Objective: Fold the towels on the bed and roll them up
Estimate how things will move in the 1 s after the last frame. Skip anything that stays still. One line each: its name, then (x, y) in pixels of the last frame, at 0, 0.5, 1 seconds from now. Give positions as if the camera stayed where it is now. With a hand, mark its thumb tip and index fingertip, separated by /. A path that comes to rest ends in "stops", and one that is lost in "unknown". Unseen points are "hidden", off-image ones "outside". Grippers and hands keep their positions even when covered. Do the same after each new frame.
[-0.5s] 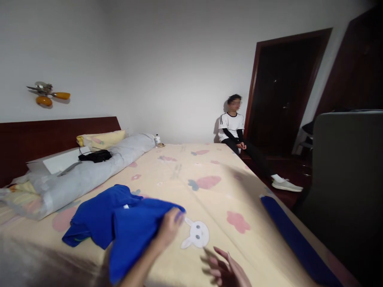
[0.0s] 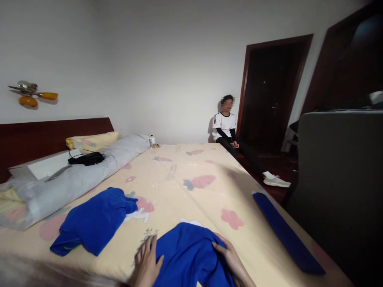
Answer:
blue towel: (189, 257) (183, 245) (189, 243)
left hand: (161, 253)/(159, 237) (158, 208)/(159, 207) (178, 221)/(181, 214)
right hand: (212, 241)/(207, 233) (217, 232)/(212, 221) (190, 242)/(188, 225)

